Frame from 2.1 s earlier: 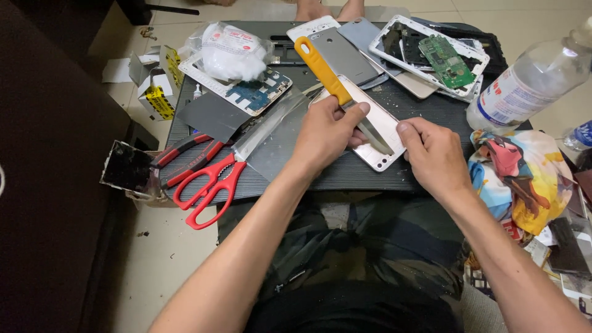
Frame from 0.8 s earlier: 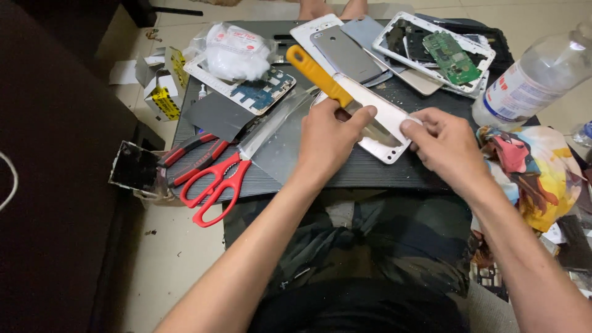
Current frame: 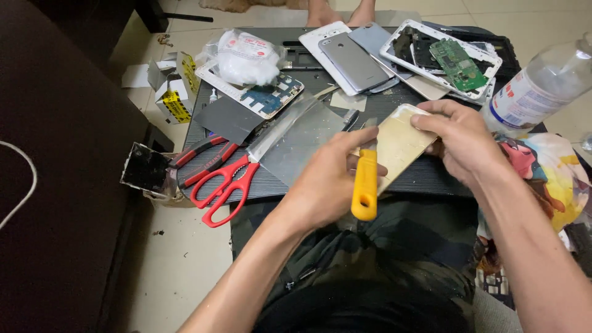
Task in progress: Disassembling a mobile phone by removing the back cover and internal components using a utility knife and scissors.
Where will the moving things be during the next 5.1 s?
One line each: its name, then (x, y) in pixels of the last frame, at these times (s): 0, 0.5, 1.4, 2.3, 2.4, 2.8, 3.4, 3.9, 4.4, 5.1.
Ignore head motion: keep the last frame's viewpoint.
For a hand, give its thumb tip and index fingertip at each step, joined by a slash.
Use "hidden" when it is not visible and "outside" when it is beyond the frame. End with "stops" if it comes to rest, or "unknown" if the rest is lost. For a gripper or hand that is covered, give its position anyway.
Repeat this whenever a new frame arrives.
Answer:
yellow-handled knife: (367, 162) (353, 185) (354, 178) (374, 181) (373, 179) (363, 175) (359, 165) (359, 169) (362, 172) (356, 168)
gold phone back cover: (398, 148) (383, 160) (375, 161) (359, 148) (358, 149) (360, 150) (372, 149) (372, 149) (359, 147) (371, 147)
left hand: (374, 182)/(378, 133) (370, 151)/(365, 129) (372, 143)/(370, 132) (388, 149)/(384, 135) (387, 146)/(383, 138) (386, 138)/(385, 127) (380, 133)/(378, 127) (382, 137)/(381, 130) (389, 142)/(381, 139) (383, 133)/(378, 131)
right hand: (418, 120)/(416, 108) (405, 131)/(402, 120) (402, 135)/(397, 122) stops

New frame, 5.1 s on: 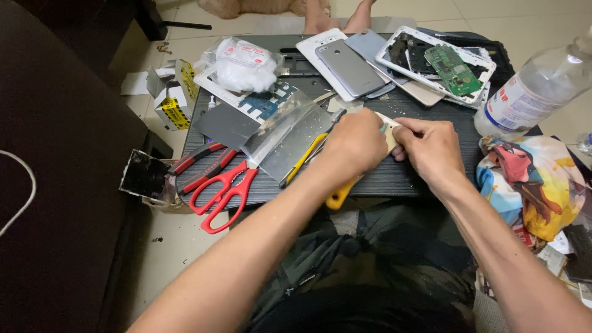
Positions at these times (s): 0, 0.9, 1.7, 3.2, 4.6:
yellow-handled knife: (354, 171) hidden (352, 175) (285, 134) (284, 132)
gold phone back cover: (368, 150) (358, 150) (361, 151) (403, 164) (397, 171)
double-edge razor blade: hidden hidden hidden (353, 162) (344, 185)
left hand: (380, 135)/(375, 133) (373, 141)/(377, 138) (378, 138)/(377, 137) (298, 127)/(299, 101) (332, 196)/(340, 188)
right hand: (400, 134)/(393, 124) (399, 134)/(395, 123) (399, 134)/(393, 123) (413, 123)/(409, 125) (409, 128)/(414, 128)

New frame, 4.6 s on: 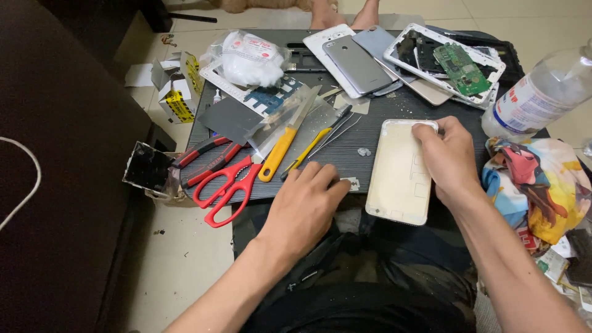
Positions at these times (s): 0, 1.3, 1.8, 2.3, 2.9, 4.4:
double-edge razor blade: (349, 184) (340, 164) (342, 163) (341, 164) (335, 156) (349, 159)
metal tweezers: (333, 135) (333, 135) (333, 135) (333, 135) (331, 128) (312, 146)
left hand: (337, 194)/(345, 187) (335, 163)/(325, 158) (336, 172)/(342, 155) (336, 172)/(336, 158) (327, 134)/(320, 136) (314, 145)/(321, 143)
right hand: (415, 128)/(420, 128) (415, 127)/(419, 129) (416, 128)/(419, 130) (415, 129)/(419, 130) (410, 130)/(421, 118) (351, 169)/(350, 165)

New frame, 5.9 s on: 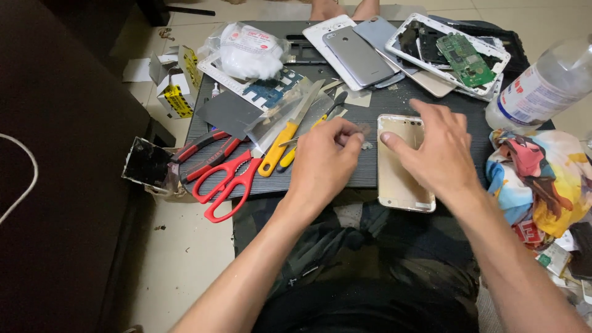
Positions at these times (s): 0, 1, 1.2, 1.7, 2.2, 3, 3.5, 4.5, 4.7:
gold phone back cover: (404, 163) (397, 173) (397, 172) (400, 165) (403, 172) stops
double-edge razor blade: (356, 132) (379, 125) (381, 125) (382, 121) hidden hidden hidden hidden hidden
left hand: (357, 141)/(359, 137) (376, 128)/(376, 132) (375, 127)/(374, 137) (376, 127)/(375, 135) (376, 126)/(378, 130) (378, 130)/(380, 135) (382, 128)/(379, 140) stops
right hand: (386, 132)/(412, 102) (393, 147)/(404, 125) (395, 148)/(406, 126) (398, 139)/(418, 114) (427, 131)/(414, 103) (456, 104)/(438, 107) (455, 104)/(439, 108) (452, 105)/(438, 112) (451, 105)/(441, 113)

